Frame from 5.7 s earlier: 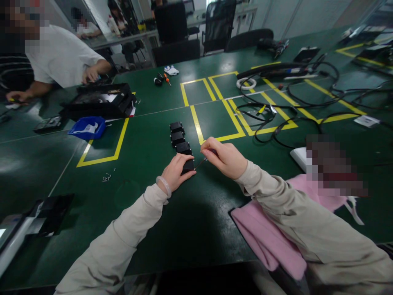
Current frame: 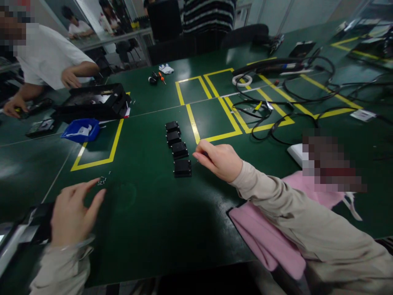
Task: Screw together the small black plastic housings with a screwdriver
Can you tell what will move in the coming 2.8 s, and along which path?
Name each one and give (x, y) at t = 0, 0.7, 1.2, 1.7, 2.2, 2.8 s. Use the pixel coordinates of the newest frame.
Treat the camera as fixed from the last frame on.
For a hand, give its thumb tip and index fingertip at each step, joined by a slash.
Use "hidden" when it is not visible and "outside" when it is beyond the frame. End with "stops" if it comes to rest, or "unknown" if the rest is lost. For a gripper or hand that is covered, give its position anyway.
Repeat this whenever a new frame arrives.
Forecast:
left hand: (116, 188)/(114, 173) (181, 173)/(183, 159) stops

